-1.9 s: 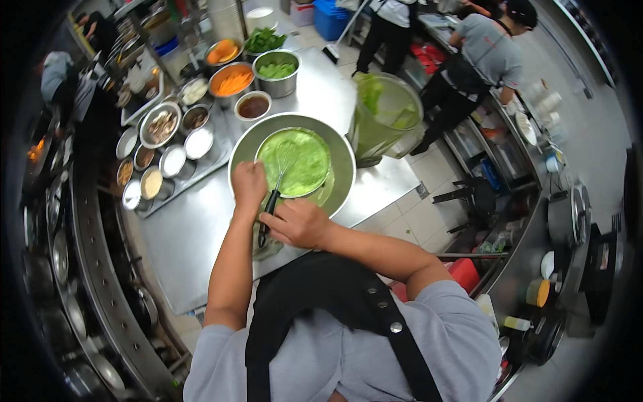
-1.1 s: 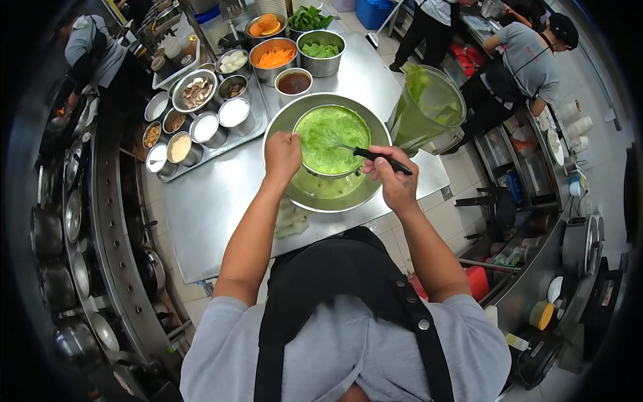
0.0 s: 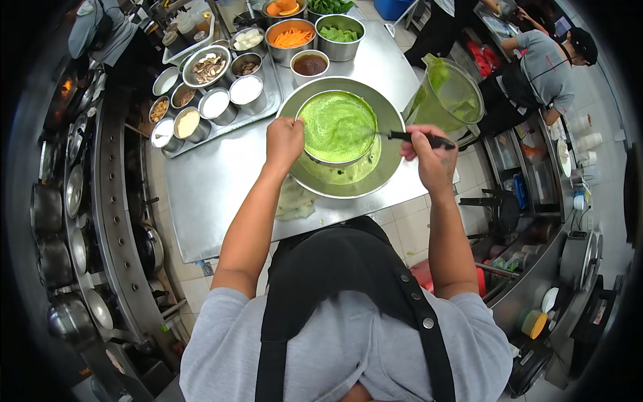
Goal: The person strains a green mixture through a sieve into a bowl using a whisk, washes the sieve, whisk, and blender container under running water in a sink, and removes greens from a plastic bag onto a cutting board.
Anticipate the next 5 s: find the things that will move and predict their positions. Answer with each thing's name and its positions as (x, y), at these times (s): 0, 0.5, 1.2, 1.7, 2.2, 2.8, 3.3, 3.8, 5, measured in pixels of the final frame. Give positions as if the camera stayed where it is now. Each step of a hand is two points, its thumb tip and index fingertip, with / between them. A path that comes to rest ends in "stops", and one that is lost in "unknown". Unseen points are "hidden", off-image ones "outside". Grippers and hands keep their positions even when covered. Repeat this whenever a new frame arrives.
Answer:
wire whisk with black handle: (395, 135) (395, 134) (376, 136) (384, 121) (391, 119) (374, 121) (391, 118) (394, 125) (368, 117)
right hand: (414, 134)/(408, 130) (409, 129)/(404, 128) (395, 133)/(390, 130) (402, 122)/(396, 121) (405, 118)/(401, 119) (390, 119)/(387, 120) (402, 115)/(398, 117) (408, 115)/(404, 118) (384, 111)/(381, 115)

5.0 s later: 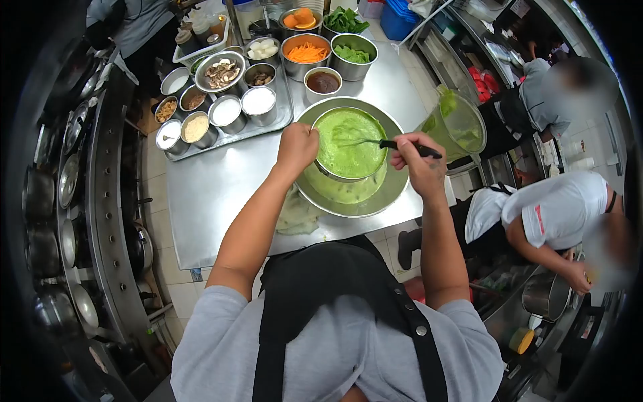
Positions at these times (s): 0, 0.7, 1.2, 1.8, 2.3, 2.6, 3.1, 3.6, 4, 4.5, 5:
wire whisk with black handle: (387, 144) (413, 159) (398, 162) (417, 152) (404, 147) (401, 147) (398, 150) (399, 149) (391, 163) (384, 158) (392, 153)
left hand: (316, 130)/(311, 141) (315, 131)/(310, 142) (318, 133)/(311, 145) (314, 129)/(306, 142) (313, 123)/(306, 135) (312, 118)/(305, 129) (313, 115)/(303, 127) (310, 117)/(300, 129) (309, 128)/(303, 141) (313, 128)/(305, 141) (316, 130)/(309, 142)
right hand: (402, 140)/(398, 142) (435, 153)/(429, 153) (427, 153)/(421, 155) (432, 145)/(427, 149) (425, 142)/(420, 145) (420, 145)/(416, 145) (414, 153)/(412, 148) (414, 155)/(413, 148) (414, 164)/(409, 162) (402, 156)/(398, 158) (412, 152)/(407, 153)

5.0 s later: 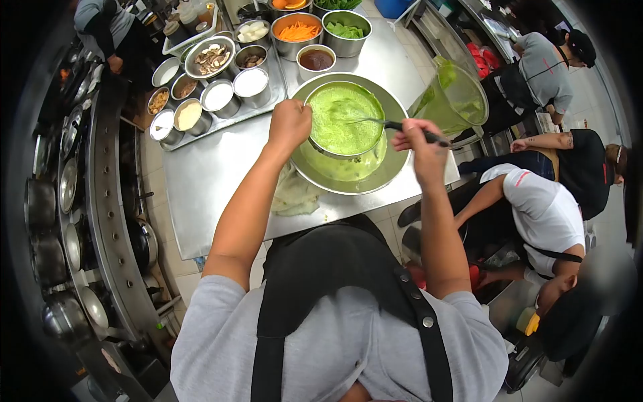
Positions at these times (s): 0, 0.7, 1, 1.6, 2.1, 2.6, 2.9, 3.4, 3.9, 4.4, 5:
wire whisk with black handle: (390, 125) (391, 143) (394, 143) (403, 137) (402, 142) (387, 143) (390, 145) (381, 141) (377, 136) (382, 126) (376, 130)
right hand: (411, 123)/(405, 124) (414, 137)/(411, 140) (416, 140)/(412, 141) (424, 133)/(419, 135) (417, 135)/(413, 137) (412, 139)/(407, 142) (414, 138)/(410, 143) (402, 138)/(398, 140) (398, 134)/(393, 136) (406, 126)/(401, 129) (396, 127)/(392, 130)

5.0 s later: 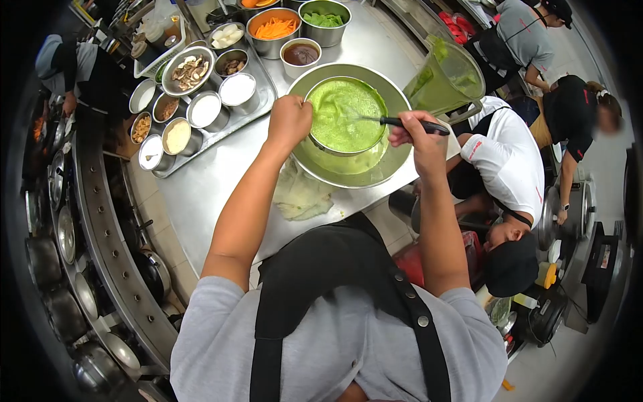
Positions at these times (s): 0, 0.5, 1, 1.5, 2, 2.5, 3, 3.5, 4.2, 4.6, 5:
round metal sieve: (346, 115) (340, 129) (324, 150) (295, 159) (297, 131) stops
wire whisk with black handle: (388, 121) (388, 133) (376, 155) (352, 159) (344, 132) (356, 139) (348, 147) (331, 133) (353, 137) (354, 126) (327, 141)
left hand: (308, 103)/(305, 114) (304, 119)/(301, 130) (285, 145)/(283, 155) (256, 153)/(254, 162) (257, 125)/(257, 136) (257, 127)/(255, 136) (258, 125)/(256, 135) (261, 121)/(257, 134) (253, 125)/(250, 137) (253, 125)/(251, 136) (256, 122)/(255, 132)
right hand: (408, 115)/(403, 119) (410, 127)/(405, 129) (400, 149)/(394, 149) (364, 159)/(372, 154) (354, 133)/(350, 129) (363, 133)/(360, 135) (358, 137)/(356, 141) (337, 132)/(337, 133) (362, 126)/(359, 130) (364, 116)/(361, 121) (334, 138)/(334, 142)

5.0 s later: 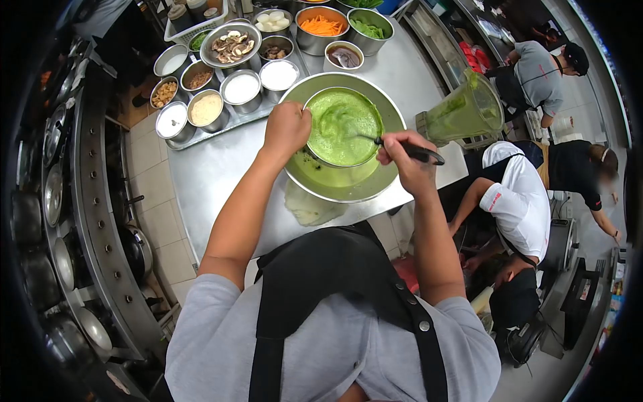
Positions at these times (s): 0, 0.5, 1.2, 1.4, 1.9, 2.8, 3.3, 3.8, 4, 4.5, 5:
wire whisk with black handle: (383, 142) (393, 133) (395, 150) (391, 135) (408, 140) (409, 138) (391, 147) (394, 130) (411, 132) (404, 133) (398, 129)
right hand: (391, 140)/(388, 144) (402, 132)/(399, 135) (405, 139)/(400, 142) (399, 133)/(395, 136) (417, 131)/(413, 135) (415, 134)/(411, 138) (402, 140)/(398, 144) (404, 127)/(400, 130) (421, 127)/(416, 130) (413, 129)/(409, 130) (409, 126)/(404, 128)

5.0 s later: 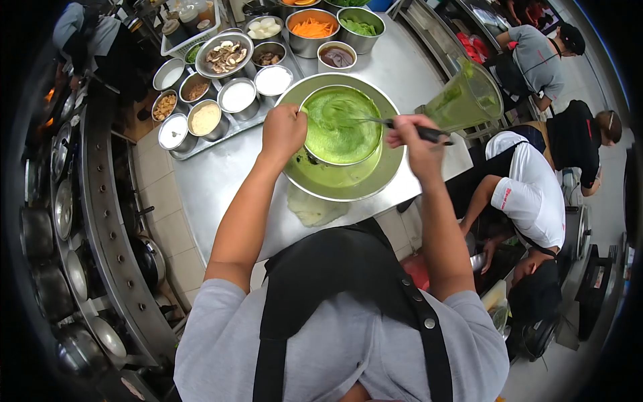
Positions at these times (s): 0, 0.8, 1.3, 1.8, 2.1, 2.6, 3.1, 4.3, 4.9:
wire whisk with black handle: (390, 124) (404, 130) (383, 127) (402, 120) (405, 127) (391, 139) (384, 127) (392, 115) (393, 120)
right hand: (401, 120)/(396, 122) (411, 122)/(409, 127) (393, 119)/(392, 125) (412, 110)/(409, 115) (417, 118)/(414, 124) (403, 130)/(400, 134) (394, 120)/(391, 126) (403, 108)/(399, 111) (402, 117)/(400, 121)

